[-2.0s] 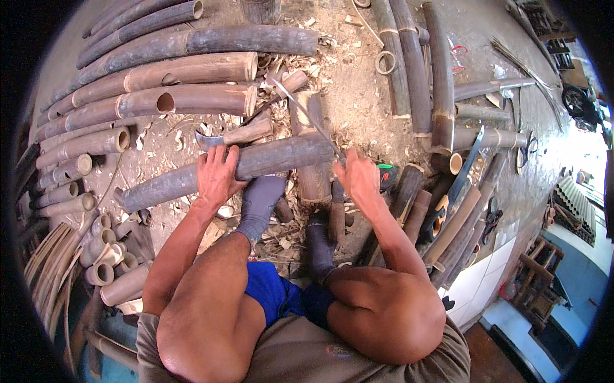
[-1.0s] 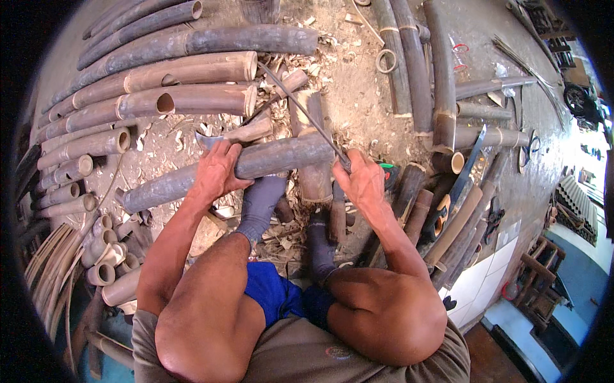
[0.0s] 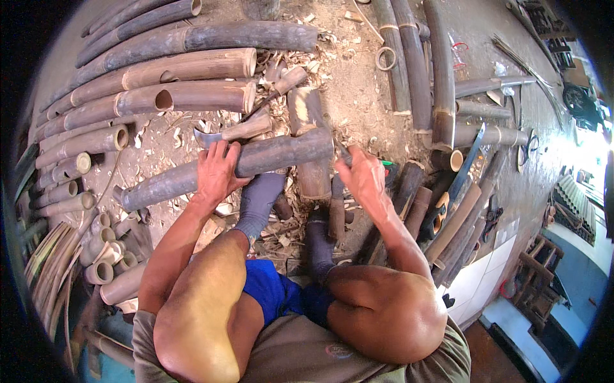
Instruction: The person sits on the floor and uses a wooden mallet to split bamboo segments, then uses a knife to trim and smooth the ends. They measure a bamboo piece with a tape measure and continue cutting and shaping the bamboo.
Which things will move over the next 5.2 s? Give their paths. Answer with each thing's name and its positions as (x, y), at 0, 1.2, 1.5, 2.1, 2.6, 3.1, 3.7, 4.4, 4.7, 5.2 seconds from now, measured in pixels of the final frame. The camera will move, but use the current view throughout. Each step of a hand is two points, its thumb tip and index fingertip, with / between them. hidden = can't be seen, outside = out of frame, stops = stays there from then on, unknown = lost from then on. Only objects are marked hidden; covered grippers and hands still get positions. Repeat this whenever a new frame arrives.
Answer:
thick gray bamboo tube: (225, 165) (225, 165) (225, 165) (222, 167) (216, 161) (205, 162) (156, 88) (159, 110) (166, 115) (179, 109)
long steel machete: (328, 132) (290, 119) (297, 113) (347, 126) (371, 137) (374, 132) (373, 137) stops
left hand: (245, 181)/(238, 145) (246, 182)/(238, 147) (247, 183)/(238, 148) (247, 181)/(238, 144) (231, 177)/(216, 140) (217, 175)/(205, 136) (196, 93)/(171, 79) (187, 87)/(210, 89) (198, 102)/(231, 102) (226, 108)/(231, 112)
right hand: (342, 161)/(350, 156) (333, 159)/(343, 154) (333, 161)/(344, 156) (351, 162)/(359, 161) (372, 172)/(381, 170) (377, 168)/(393, 157) (345, 170)/(359, 148) (279, 201)/(281, 171) (285, 186)/(255, 207) (280, 196)/(270, 184)

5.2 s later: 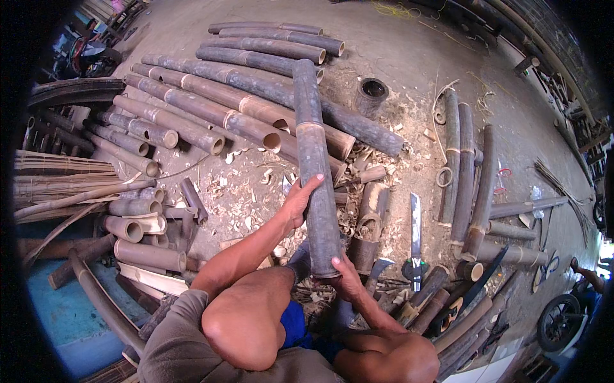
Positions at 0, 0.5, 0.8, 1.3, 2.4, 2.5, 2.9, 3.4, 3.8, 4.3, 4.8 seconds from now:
thick gray bamboo tube: (315, 163) (317, 164) (305, 164) (254, 136) (254, 99) (256, 98) (243, 88) (237, 94) stops
left hand: (322, 175)/(318, 179) (323, 175)/(320, 177) (319, 174)/(314, 175) (260, 123)/(265, 130) (324, 151)/(321, 117) (326, 144)/(323, 114) (316, 124)/(305, 99) (294, 251)/(291, 228) (282, 251)/(278, 229) (283, 249)/(276, 233) (231, 236)/(233, 219)
right hand: (334, 257)/(325, 247) (338, 256)/(323, 251) (343, 252)/(337, 241) (347, 261)/(345, 251) (349, 265)/(349, 257) (350, 265)/(350, 257) (354, 268)/(354, 259) (388, 272)/(392, 260) (406, 291)/(406, 280) (386, 356)/(380, 338) (392, 373)/(377, 355)

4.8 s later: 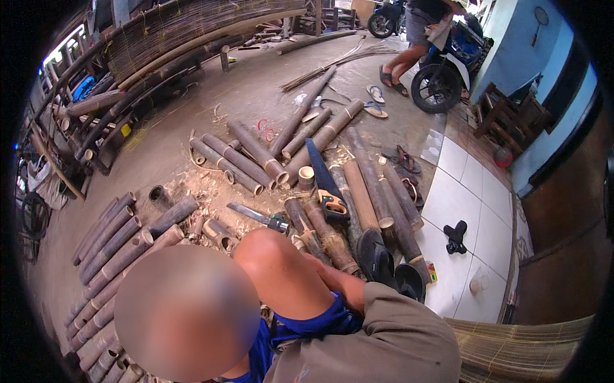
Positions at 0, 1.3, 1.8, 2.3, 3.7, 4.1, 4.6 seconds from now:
left hand: (177, 324)/(175, 321) (139, 335)/(140, 321) (145, 332)/(140, 318) (172, 322)/(152, 311) (166, 318)/(151, 310) stops
right hand: (288, 258)/(268, 264) (340, 258)/(353, 244) (336, 260)/(349, 245) (340, 259)/(352, 246) (336, 262)/(352, 250) (334, 262)/(350, 249) (347, 223)/(354, 223)

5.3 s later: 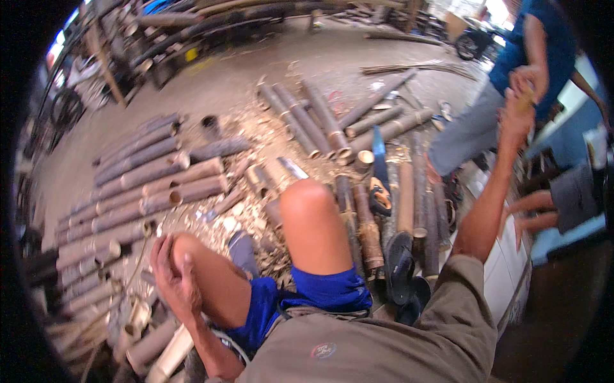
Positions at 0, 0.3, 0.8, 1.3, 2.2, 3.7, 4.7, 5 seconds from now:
yellow-brown snack in clear plastic: (524, 99) (442, 142) (214, 252) (204, 273) hidden hidden hidden hidden
left hand: (187, 255)/(169, 239) (189, 256)/(168, 239) (236, 261)/(193, 238) (195, 263)/(201, 257) (217, 289)/(200, 285) (182, 264)/(170, 260) (175, 243)/(152, 228) (174, 244)/(152, 230)
right hand: (510, 92)/(516, 94) (464, 125)/(459, 122) (249, 242)/(240, 209) (232, 269)/(208, 240) (330, 189)/(328, 177) (307, 204)/(307, 190) (308, 211)/(309, 181) (307, 213)/(311, 181)

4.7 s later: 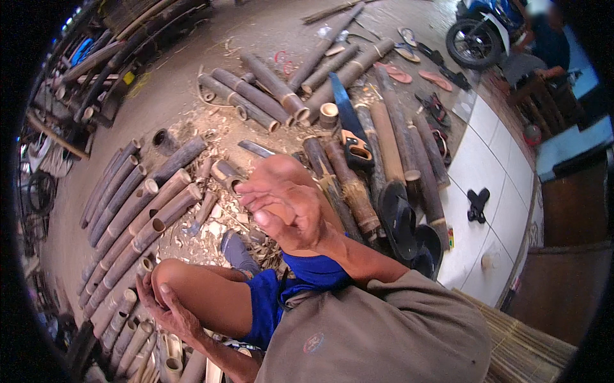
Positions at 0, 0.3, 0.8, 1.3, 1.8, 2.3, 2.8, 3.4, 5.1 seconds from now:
long steel machete: (259, 150) (259, 150) (259, 150) (259, 150) (259, 150) (259, 150) (270, 156) (269, 140) (269, 140)
green and black tape measure: (294, 166) (294, 166) (294, 166) (294, 166) (294, 166) (294, 166) (294, 166) (295, 166) (261, 164)
slim dark brown bamboo tube: (426, 184) (426, 184) (426, 184) (428, 184) (446, 150) (145, 141) (212, 211) (217, 220) (217, 228)
left hand: (158, 285)/(138, 277) (158, 286)/(139, 278) (155, 287)/(138, 278) (152, 289)/(136, 275) (133, 270)/(122, 260) (178, 155)/(170, 154) (218, 232)/(203, 212) (224, 238)/(212, 212) (198, 247)/(200, 248)
right hand: (255, 217)/(246, 181) (257, 218)/(249, 180) (306, 175)/(305, 134) (423, 214)/(441, 205) (440, 197)/(460, 197) (218, 208)/(214, 165) (297, 175)/(291, 159) (298, 178)/(301, 157) (275, 165)/(263, 162)

